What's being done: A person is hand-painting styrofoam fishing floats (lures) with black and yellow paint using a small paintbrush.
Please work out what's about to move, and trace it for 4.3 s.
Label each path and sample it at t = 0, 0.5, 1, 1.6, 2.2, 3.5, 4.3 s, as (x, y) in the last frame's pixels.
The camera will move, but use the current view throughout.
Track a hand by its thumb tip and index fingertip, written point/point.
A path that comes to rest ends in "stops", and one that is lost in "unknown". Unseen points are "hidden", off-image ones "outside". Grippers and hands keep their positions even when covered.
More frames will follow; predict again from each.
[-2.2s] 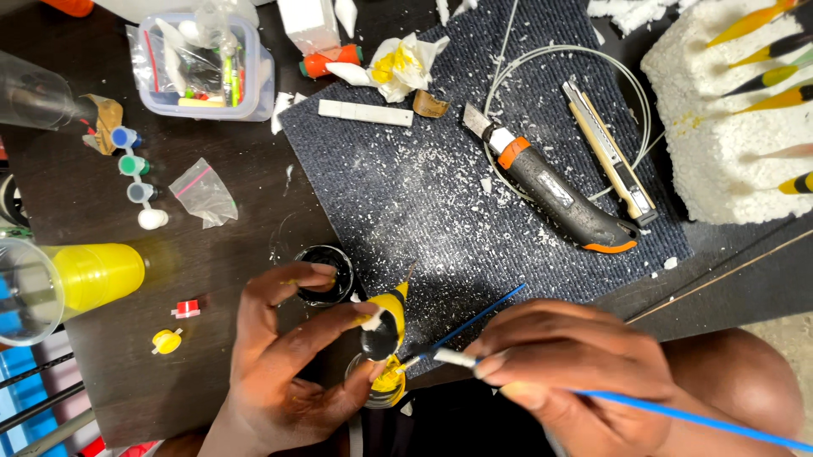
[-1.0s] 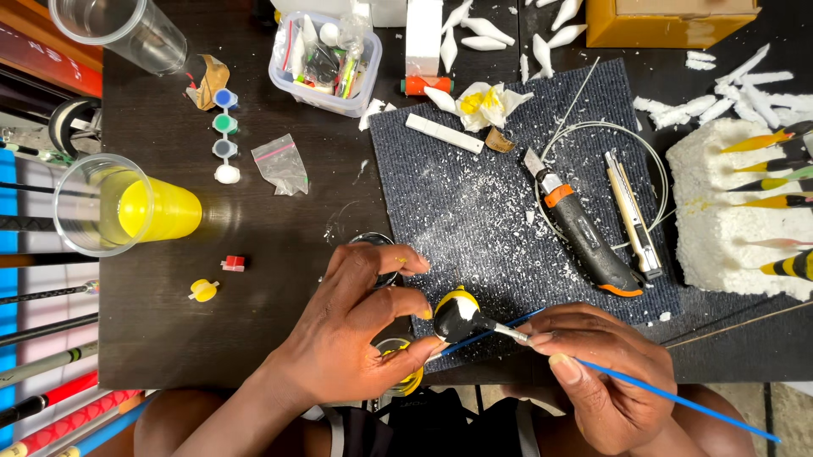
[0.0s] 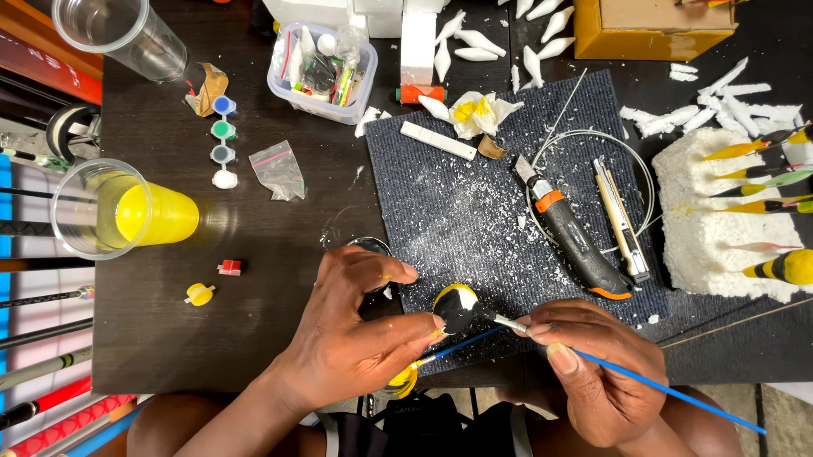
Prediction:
blue paintbrush with black paint: (620, 369) (620, 371) (623, 373) (621, 371) (625, 361) (625, 308) (609, 291)
left hand: (435, 329)/(432, 329) (431, 316)/(446, 318) (437, 315)/(451, 324) (442, 313)/(450, 323) (450, 331)/(458, 331) (456, 348)/(464, 330) (453, 350)/(462, 330)
right hand: (559, 350)/(538, 333) (562, 348)/(538, 333) (561, 350)/(536, 334) (561, 350)/(538, 335) (571, 343)/(541, 326) (581, 320)/(552, 324) (569, 300)/(553, 298)

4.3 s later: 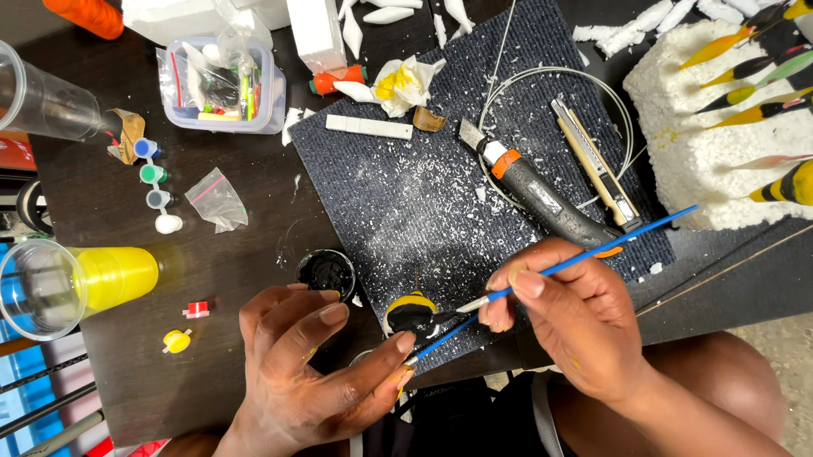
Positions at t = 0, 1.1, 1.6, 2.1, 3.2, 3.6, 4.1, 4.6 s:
black and yellow foam float: (412, 317) (411, 317) (420, 318) (422, 318) (409, 310) (406, 310) (395, 302) (392, 306)
blue paintbrush with black paint: (565, 264) (537, 243) (546, 243) (553, 244) (583, 283) (572, 274) (565, 239) (560, 212)
left hand: (404, 363)/(403, 344) (399, 364)/(402, 347) (407, 366)/(408, 344) (410, 355)/(408, 345) (400, 362)/(397, 334) (394, 361)/(392, 330) (380, 350)/(378, 321) (368, 344)/(375, 325)
right hand: (521, 284)/(505, 283) (502, 258)/(489, 266) (509, 256)/(493, 263) (511, 256)/(491, 268) (525, 297)/(498, 296) (517, 295)/(490, 304) (496, 268)/(472, 277) (513, 251)/(481, 265)

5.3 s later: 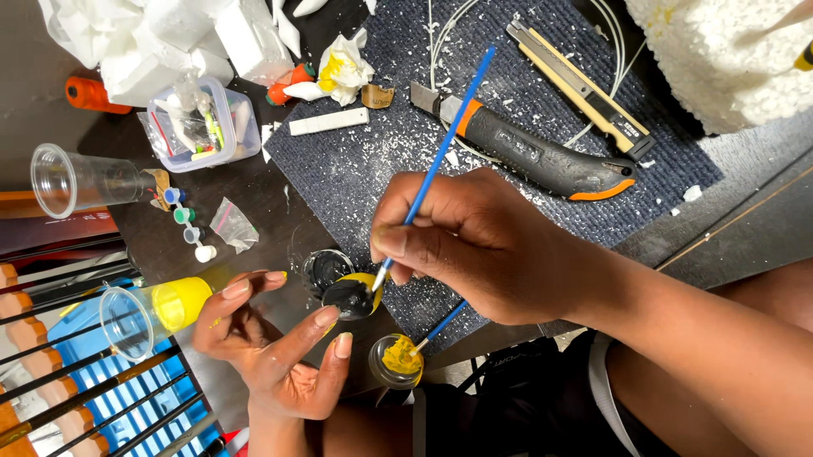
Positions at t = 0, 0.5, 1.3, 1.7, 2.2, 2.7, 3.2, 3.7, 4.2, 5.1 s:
black and yellow foam float: (352, 297) (353, 297) (356, 295) (353, 293) (352, 291) (351, 290) (320, 282) (336, 271) (335, 268) (349, 273)
blue paintbrush with black paint: (432, 174) (434, 163) (438, 156) (439, 164) (449, 169) (463, 154) (474, 289) (444, 271) (442, 262) (453, 260)
left hand: (334, 334)/(333, 317) (331, 335)/(337, 316) (332, 334)/(336, 314) (332, 331)/(335, 311) (328, 331)/(334, 307) (325, 331)/(329, 308) (306, 334)/(297, 290) (292, 352)/(287, 300) (290, 353)/(283, 302) (291, 358)/(288, 316)
right hand: (386, 241)/(391, 266) (390, 220)/(392, 244) (387, 216)/(379, 242) (394, 229)/(393, 255) (394, 228)/(396, 254) (396, 225)/(390, 249) (411, 255)/(392, 242) (389, 272)/(396, 253) (391, 261)/(399, 245) (406, 256)/(407, 243)

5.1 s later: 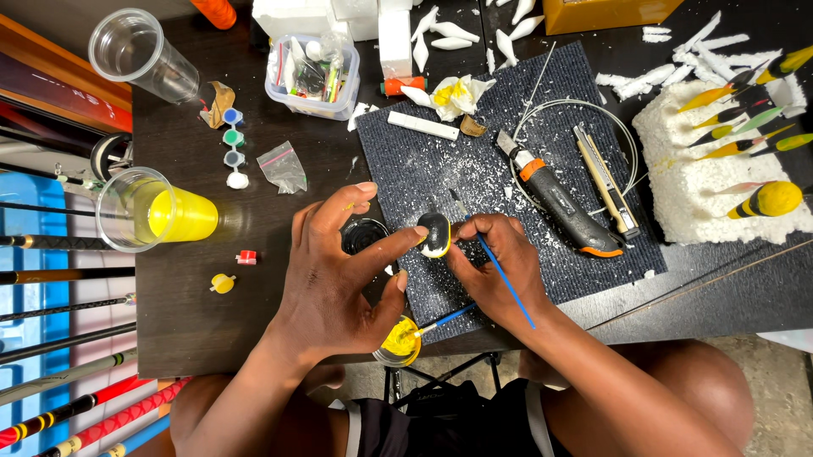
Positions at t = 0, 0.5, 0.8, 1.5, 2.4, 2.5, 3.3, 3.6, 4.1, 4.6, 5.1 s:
blue paintbrush with black paint: (494, 261) (496, 259) (617, 289) (564, 320) (557, 323) (571, 314) (575, 278) (579, 278) (584, 276) (571, 283) (581, 278)
left hand: (398, 272)/(418, 236) (406, 271)/(424, 235) (402, 271)/(422, 230) (432, 257)/(430, 231) (428, 252)/(436, 238) (433, 251)/(438, 239) (439, 252)/(439, 240) stops
right hand: (452, 248)/(465, 236) (460, 254)/(470, 227) (568, 258)/(535, 237) (519, 295)/(528, 288) (516, 294)/(522, 294) (526, 292)/(540, 284) (542, 269)/(553, 256) (544, 269)/(556, 256) (545, 265)/(557, 255) (525, 273)/(540, 260) (535, 269)/(550, 257)

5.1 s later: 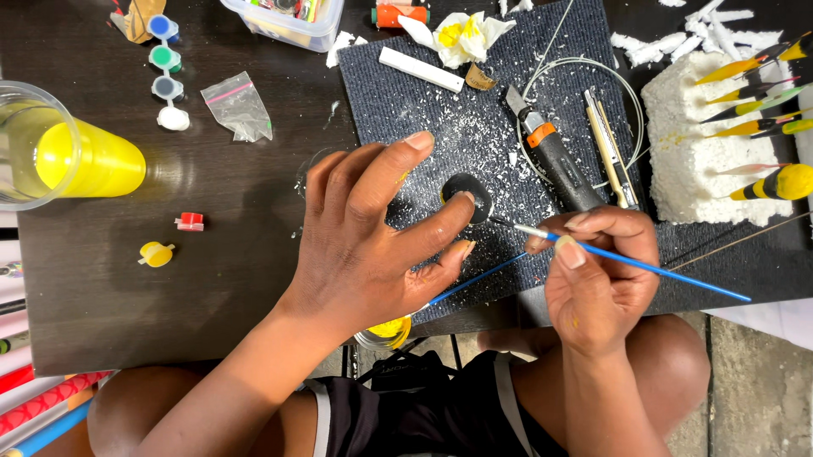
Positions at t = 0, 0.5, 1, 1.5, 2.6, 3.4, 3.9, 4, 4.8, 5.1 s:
blue paintbrush with black paint: (619, 259) (607, 265) (614, 258) (616, 270) (629, 263) (631, 267) (638, 271) (638, 272) (628, 280) (613, 284)
left hand: (462, 226)/(465, 205) (463, 226)/(466, 205) (462, 230)/(465, 207) (469, 231)/(467, 207) (478, 232)/(466, 205) (460, 228)/(473, 204) (445, 213)/(473, 201) (443, 210)/(474, 200) stops
right hand: (565, 247)/(580, 233) (561, 254)/(575, 239) (562, 248)/(579, 232) (569, 243)/(583, 234) (590, 248)/(591, 239) (588, 250)/(591, 244) (596, 255)/(599, 247) (595, 254)/(599, 246) (574, 263)/(582, 254) (554, 264)/(564, 258)

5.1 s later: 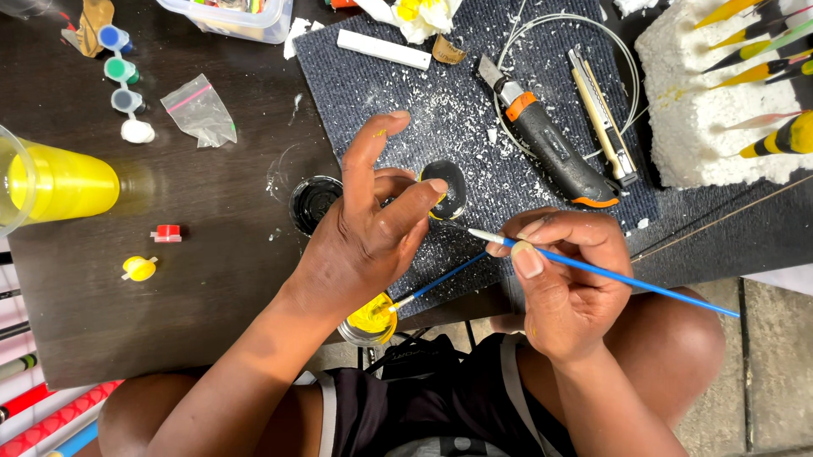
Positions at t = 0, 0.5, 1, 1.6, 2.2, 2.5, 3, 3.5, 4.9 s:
blue paintbrush with black paint: (591, 269) (617, 259) (596, 273) (606, 230) (602, 225) (614, 242) (622, 274) (582, 325) (537, 358)
right hand: (525, 251)/(537, 243) (558, 238)/(573, 226) (528, 254)/(537, 251) (551, 221)/(561, 211) (541, 223)/(552, 211) (555, 227)/(567, 215) (562, 250)/(573, 242) (527, 271)/(524, 266) (488, 308)/(486, 303)

